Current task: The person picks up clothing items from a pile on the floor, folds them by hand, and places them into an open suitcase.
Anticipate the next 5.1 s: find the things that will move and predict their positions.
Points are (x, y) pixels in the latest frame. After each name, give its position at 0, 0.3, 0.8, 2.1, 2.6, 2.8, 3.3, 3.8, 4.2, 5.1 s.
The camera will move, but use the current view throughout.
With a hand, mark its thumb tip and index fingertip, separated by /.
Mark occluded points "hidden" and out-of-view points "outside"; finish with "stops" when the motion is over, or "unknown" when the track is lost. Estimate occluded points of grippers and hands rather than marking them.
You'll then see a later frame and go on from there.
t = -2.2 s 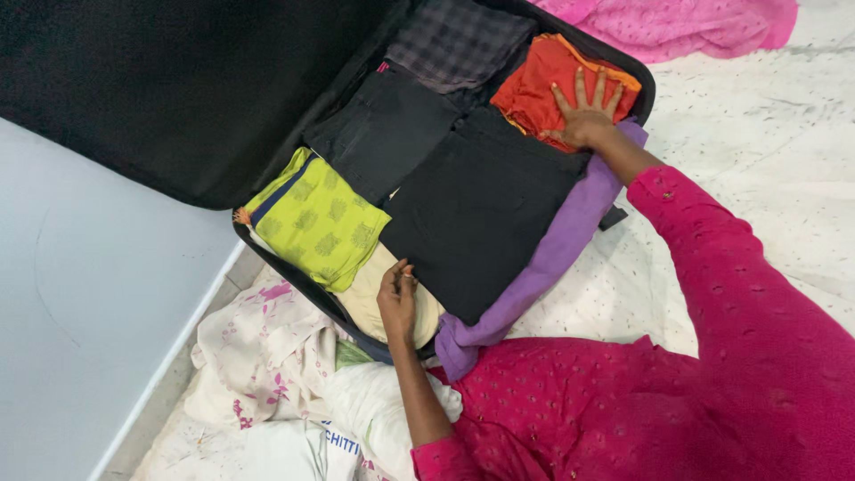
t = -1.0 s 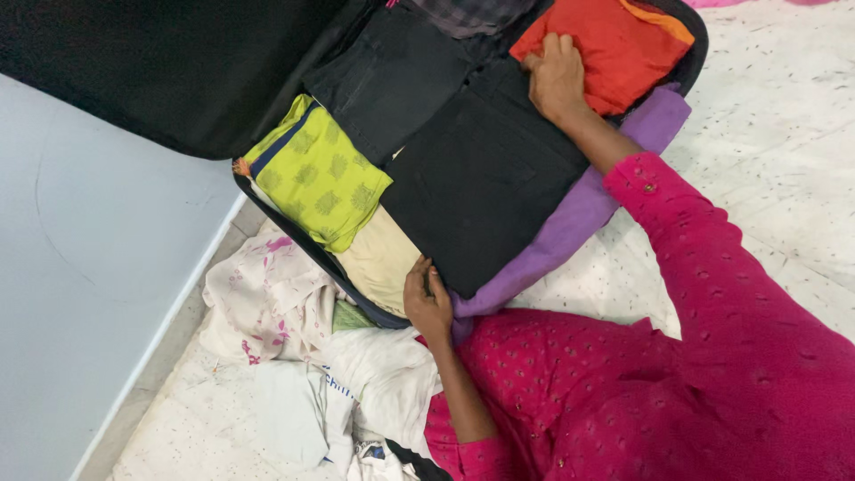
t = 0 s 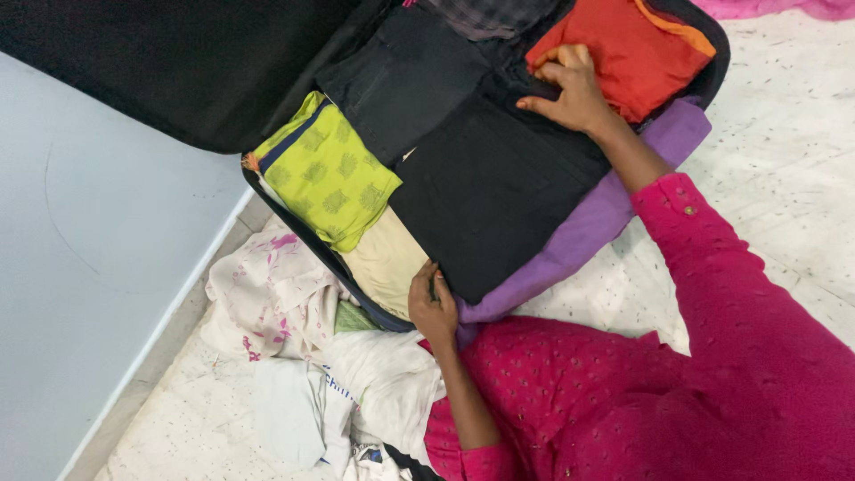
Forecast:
left hand: (435, 274)/(434, 266) (433, 274)/(433, 266) (435, 270)/(434, 261) (433, 275)/(432, 265) (441, 272)/(439, 263) (435, 267)/(433, 258) (427, 262)/(425, 255) (427, 261)/(424, 254) (430, 260)/(426, 255) (472, 257)/(438, 234)
right hand: (522, 105)/(540, 81) (517, 122)/(520, 106) (538, 82)/(555, 63) unknown

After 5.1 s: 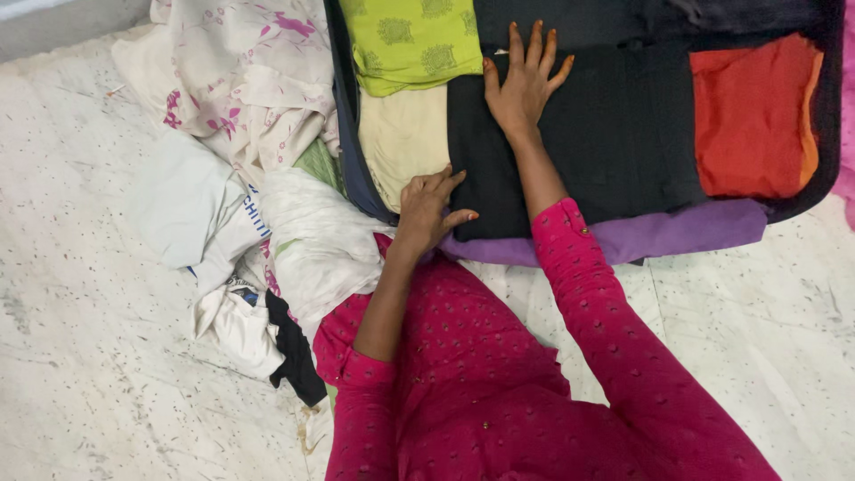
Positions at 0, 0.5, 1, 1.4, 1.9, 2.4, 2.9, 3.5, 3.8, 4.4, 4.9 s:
folded pale white garment: (190, 196) (190, 196) (190, 196) (190, 196) (190, 196) (190, 196) (158, 234) (148, 147) (421, 105) (358, 214) (348, 191)
left hand: (476, 217)/(462, 172) (479, 224)/(474, 166) (499, 207)/(498, 161) (539, 155)/(508, 108) (515, 215)/(505, 183) (228, 182)/(184, 177) (219, 210)/(181, 215) (198, 190)/(185, 184) (447, 215)/(453, 167) (382, 194)/(409, 174) (367, 186)/(401, 172)

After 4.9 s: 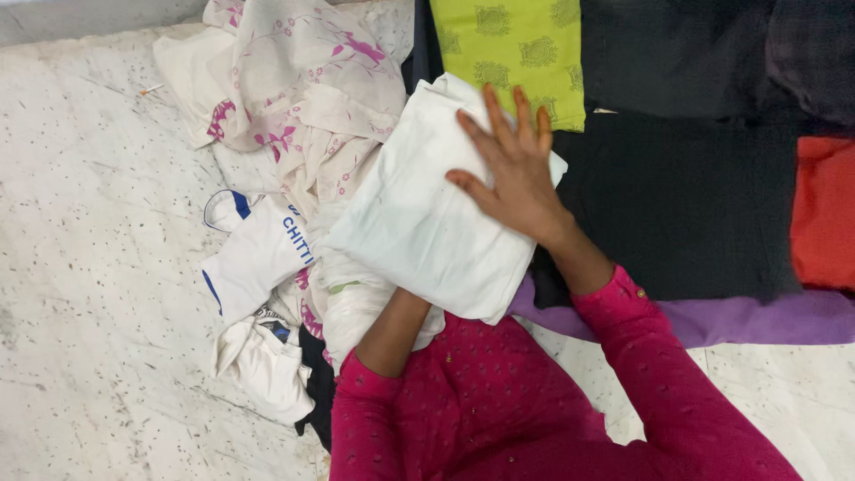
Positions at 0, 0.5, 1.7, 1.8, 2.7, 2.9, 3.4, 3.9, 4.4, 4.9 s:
folded pale white garment: (441, 200) (443, 196) (470, 189) (470, 188) (461, 189) (463, 187) (465, 188) (474, 188) (477, 189) (481, 185)
left hand: (445, 190)/(475, 176) (438, 182)/(464, 172) (378, 146)/(377, 131) (378, 141)/(376, 128) (344, 127)/(363, 143) (353, 134)/(353, 137) (360, 143)/(342, 128) (373, 127)/(375, 118) (382, 145)/(374, 115) (367, 132)/(374, 129)
right hand: (448, 180)/(458, 122) (500, 133)/(510, 118) (438, 239)/(424, 220) (444, 208)/(433, 189) (478, 128)/(491, 129) (472, 151)/(480, 143) (454, 195)/(451, 179) (475, 148)/(479, 143) (472, 175)/(465, 148) (503, 126)/(501, 117)

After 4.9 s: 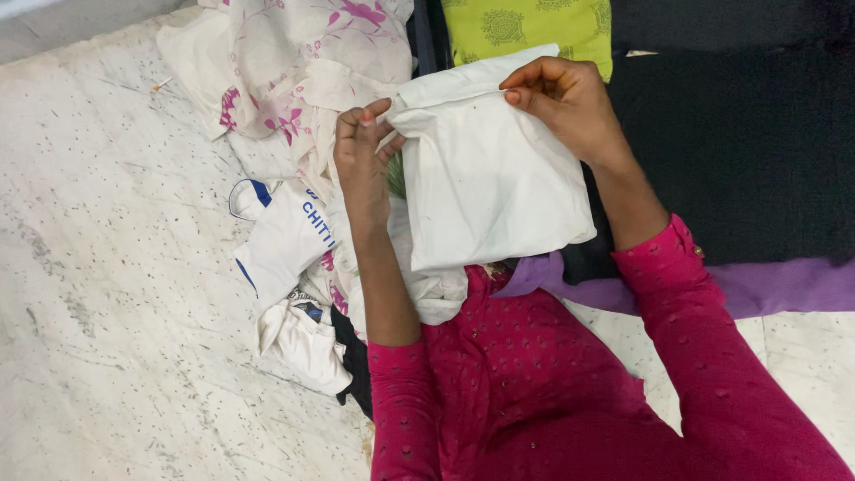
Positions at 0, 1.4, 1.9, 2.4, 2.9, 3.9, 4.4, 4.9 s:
folded pale white garment: (492, 160) (509, 168) (494, 167) (492, 106) (554, 111) outside (677, 159) (660, 153)
left hand: (366, 120)/(374, 116) (471, 134)/(418, 122) (433, 128)/(409, 104) (431, 136)/(417, 99) (508, 152)/(494, 107) (576, 142)/(580, 112) (587, 168)/(587, 137) (580, 176)/(578, 140)
right hand: (508, 95)/(505, 86) (532, 56)/(536, 37) (523, 86)/(516, 36) (531, 82)/(534, 25) (611, 106)/(659, 57) (832, 134)/outside (637, 134)/(681, 76) (635, 178)/(666, 133)

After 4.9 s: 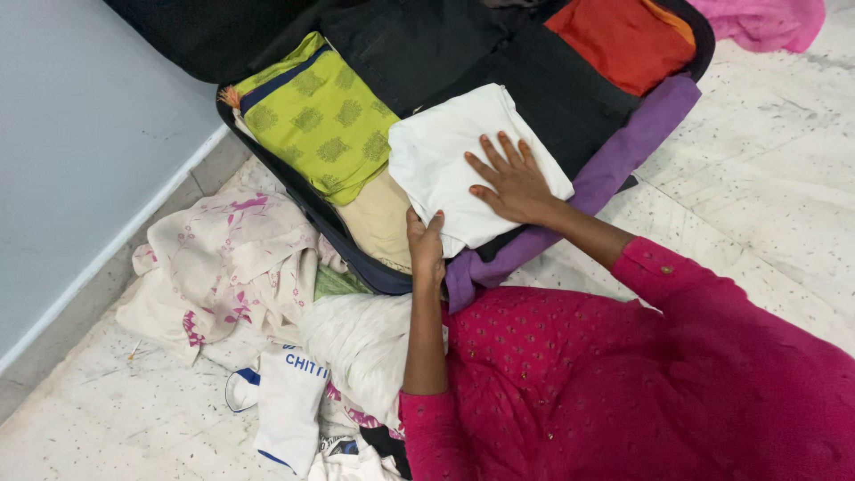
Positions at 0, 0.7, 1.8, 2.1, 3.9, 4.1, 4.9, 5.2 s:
folded pale white garment: (474, 167) (484, 180) hidden hidden hidden hidden (489, 30) (489, 30)
left hand: (442, 214)/(425, 195) (474, 215)/(463, 195) (470, 202)/(477, 196) (472, 202)/(478, 196) (466, 178)/(477, 176) (461, 172)/(471, 169) (404, 155)/(399, 146) (382, 176)/(375, 165)
right hand: (471, 191)/(467, 155) (527, 192)/(504, 195) unknown

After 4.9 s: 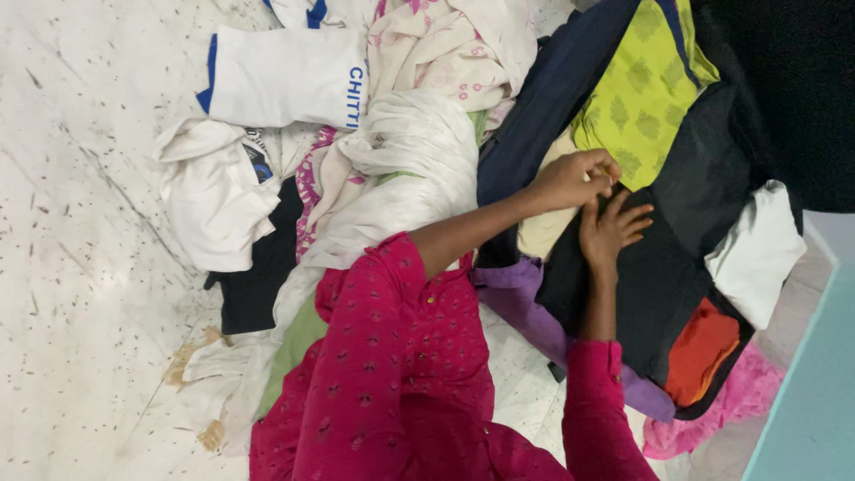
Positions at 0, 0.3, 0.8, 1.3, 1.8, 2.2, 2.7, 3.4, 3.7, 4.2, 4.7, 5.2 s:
white and blue school T-shirt: (286, 77) (286, 77) (286, 77) (287, 89) (332, 67) (488, 106) (481, 112) (512, 117) (535, 124) (540, 115) (508, 147) (524, 124)
left hand: (607, 184)/(614, 176) (587, 163)/(598, 154) (374, 33)/(346, 27) (306, 95)/(286, 119) (346, 61)/(341, 57) (545, 196)/(560, 168) (416, 93)/(401, 49) (384, 98)/(350, 78) (399, 92)/(389, 103) (463, 121)/(453, 118) (357, 28)/(369, 20) (336, 21)/(359, 16)
right hand: (590, 202)/(624, 189) (556, 167)/(578, 150) (577, 137)/(599, 135) (574, 144)/(597, 140) (598, 160)/(584, 144) (554, 163)/(566, 120) (571, 134)/(571, 118) (614, 144)/(622, 145) (638, 160)/(635, 148) (663, 175)/(643, 145) (657, 186)/(646, 163) (639, 179)/(647, 173)

